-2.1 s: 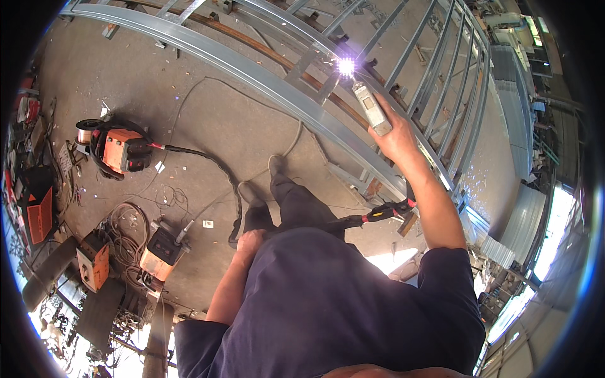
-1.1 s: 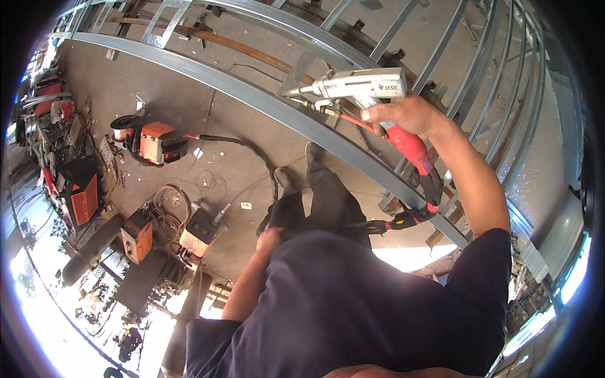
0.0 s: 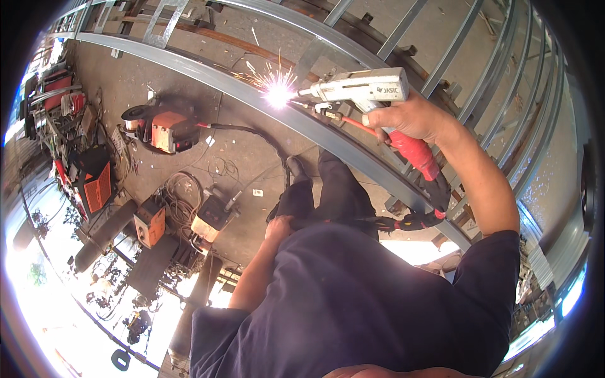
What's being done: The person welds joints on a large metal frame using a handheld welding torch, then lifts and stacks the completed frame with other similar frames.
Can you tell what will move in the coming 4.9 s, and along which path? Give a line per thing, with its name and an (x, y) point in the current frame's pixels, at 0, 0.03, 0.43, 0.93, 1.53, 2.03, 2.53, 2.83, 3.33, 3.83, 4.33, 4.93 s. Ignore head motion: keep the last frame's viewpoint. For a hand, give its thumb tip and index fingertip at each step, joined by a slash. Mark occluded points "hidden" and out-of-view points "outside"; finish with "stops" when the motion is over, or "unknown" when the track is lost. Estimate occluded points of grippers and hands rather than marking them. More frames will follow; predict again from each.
handheld welding torch with red grip: (367, 90) (366, 90) (369, 91) (404, 108) (407, 125) (410, 125) (411, 129) (439, 127) outside (161, 6) (159, 15) (158, 19)
black torch cable with red tape: (378, 224) (378, 224) (377, 223) (383, 225) (388, 228) (390, 229) (388, 229) (382, 222) (356, 179) (310, 154) (288, 150) (284, 147)
left hand: (293, 232)/(293, 218) (293, 232)/(293, 218) (293, 230)/(293, 217) (296, 228)/(295, 216) (298, 223)/(299, 210) (298, 223)/(301, 210) (297, 221)/(299, 208) (294, 213)/(297, 200) (257, 190)/(257, 176) (216, 171)/(220, 158) (205, 164)/(208, 154) (203, 162)/(209, 152)
right hand: (368, 121)/(352, 98) (369, 121)/(352, 98) (372, 122)/(358, 104) (409, 143)/(399, 124) (410, 157)/(400, 137) (411, 156)/(399, 133) (414, 160)/(403, 140) (444, 157)/(433, 136) outside (155, 21)/outside (168, 24)/outside (170, 30)/(152, 3)

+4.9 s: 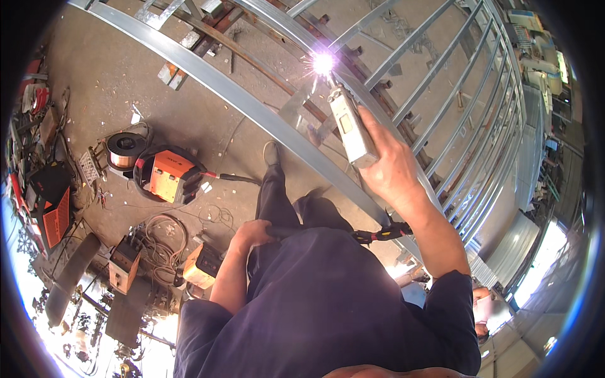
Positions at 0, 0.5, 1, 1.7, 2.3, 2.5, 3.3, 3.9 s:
handheld welding torch with red grip: (352, 128) (354, 130) (365, 162) (370, 166) (373, 167) (375, 169) (370, 118) (370, 119)
right hand: (362, 155)/(363, 107) (364, 158)/(365, 109) (368, 185)/(377, 143) (373, 185)/(385, 148) (374, 186)/(386, 151) (375, 188)/(389, 149) (376, 128)/(353, 120) (373, 129)/(351, 117)

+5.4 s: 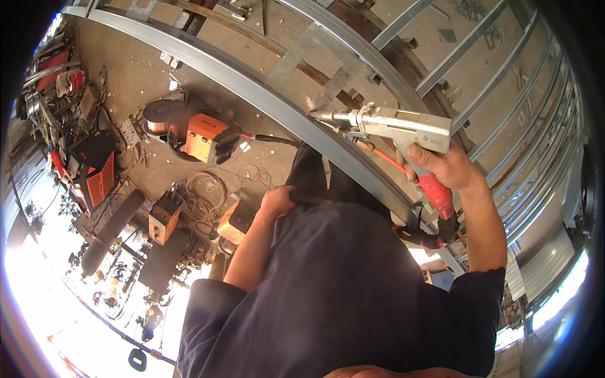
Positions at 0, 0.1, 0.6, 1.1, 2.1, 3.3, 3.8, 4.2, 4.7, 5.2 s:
handheld welding torch with red grip: (402, 129) (403, 130) (404, 130) (407, 133) (428, 145) (385, 202) (317, 141) hidden hidden outside
black torch cable with red tape: (402, 232) (403, 232) (405, 233) (408, 234) (321, 207) (308, 218) (337, 150) (393, 205) (173, 237) (148, 104)
left hand: (294, 203)/(293, 192) (295, 204)/(294, 192) (296, 204)/(296, 191) (299, 206)/(298, 192) (289, 220)/(284, 209) (286, 234)/(281, 227) (277, 196)/(261, 186) (327, 186)/(330, 167) (211, 178)/(213, 167) (186, 151)/(188, 149)
right hand: (409, 148)/(394, 135) (410, 149)/(395, 136) (408, 149)/(393, 136) (410, 150)/(396, 140) (447, 188)/(418, 152) (421, 253)/(378, 190) unknown

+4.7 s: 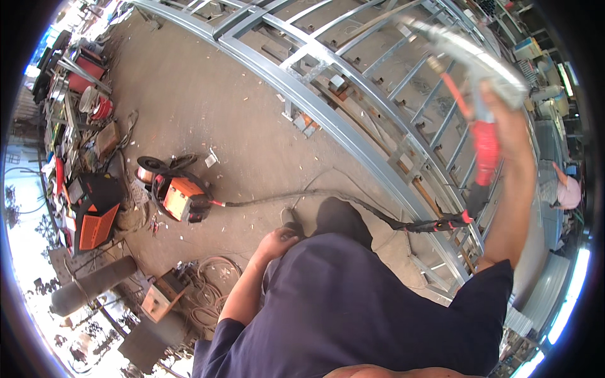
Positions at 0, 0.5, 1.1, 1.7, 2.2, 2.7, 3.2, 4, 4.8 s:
handheld welding torch with red grip: (477, 68) (342, 66) (319, 66) (317, 64) (363, 109) (378, 114) (425, 131) (421, 122) (370, 84)
black torch cable with red tape: (392, 223) (355, 143) (358, 121) (342, 103) (362, 128) (379, 152) (407, 187) hidden hidden
left hand: (298, 239)/(293, 232) (254, 217)/(250, 218) (234, 178)/(234, 180) (227, 170)/(227, 171) (227, 167)/(228, 170) (224, 162)/(222, 166) (230, 159)/(227, 163) unknown
right hand: (482, 84)/(473, 82) (336, 76)/(343, 59) (316, 79)/(326, 56) (310, 77)/(323, 56) (356, 120)/(369, 101) (369, 119)/(385, 109) (416, 134)/(422, 135) (416, 130)/(426, 115) (369, 97)/(377, 77)

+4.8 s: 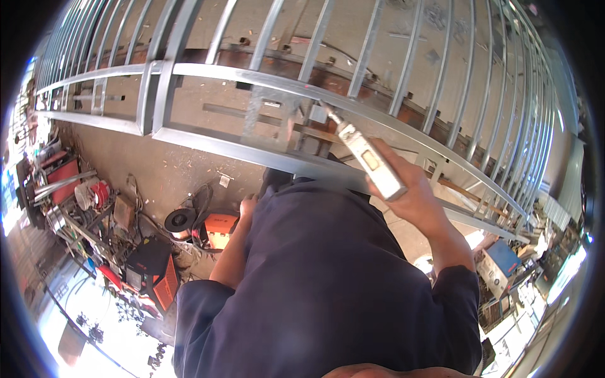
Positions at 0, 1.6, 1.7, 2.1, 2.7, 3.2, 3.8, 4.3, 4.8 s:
handheld welding torch with red grip: (369, 159) (290, 138) (291, 137) (316, 160) (329, 154) (329, 153) (338, 160) (309, 140) (303, 128)
black torch cable with red tape: hidden hidden hidden hidden hidden hidden hidden (376, 202) (380, 183)
left hand: (257, 197)/(256, 194) (250, 199)/(250, 194) (250, 198)/(250, 194) (249, 197)/(250, 194) (250, 197)/(250, 194) (251, 199)/(251, 196) (244, 198)/(246, 198) (257, 215)/(258, 215) (271, 222)/(272, 223)
right hand: (372, 183)/(374, 139) (301, 158)/(289, 116) (302, 158)/(290, 116) (325, 177)/(315, 139) (340, 173)/(329, 135) (338, 172)/(330, 135) (341, 179)/(339, 140) (313, 163)/(307, 143) (307, 147)/(297, 135)

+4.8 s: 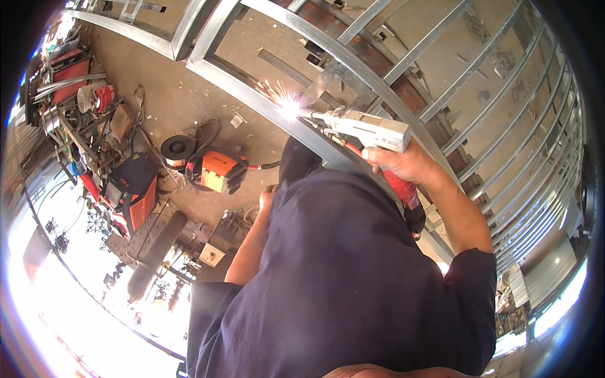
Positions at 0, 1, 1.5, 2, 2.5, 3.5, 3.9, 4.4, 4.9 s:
handheld welding torch with red grip: (369, 131) (373, 137) (400, 163) (397, 164) (398, 166) (411, 204) (343, 209) (146, 138) (55, 130)
black torch cable with red tape: (415, 222) (417, 223) (427, 238) (427, 238) (428, 239) hidden hidden hidden hidden
left hand: (276, 185)/(275, 185) (278, 183)/(276, 184) (276, 180)/(274, 181) (277, 180)/(274, 180) (276, 179)/(273, 179) (263, 181)/(261, 180) (254, 209)/(254, 207) (174, 161)/(179, 152) (85, 113)/(103, 92)
right hand: (366, 154)/(357, 133) (372, 161)/(364, 140) (399, 186)/(396, 164) (397, 187)/(393, 161) (398, 188)/(397, 161) (404, 227)/(402, 187) (334, 233)/(339, 193) (151, 164)/(145, 132) (58, 134)/(54, 119)

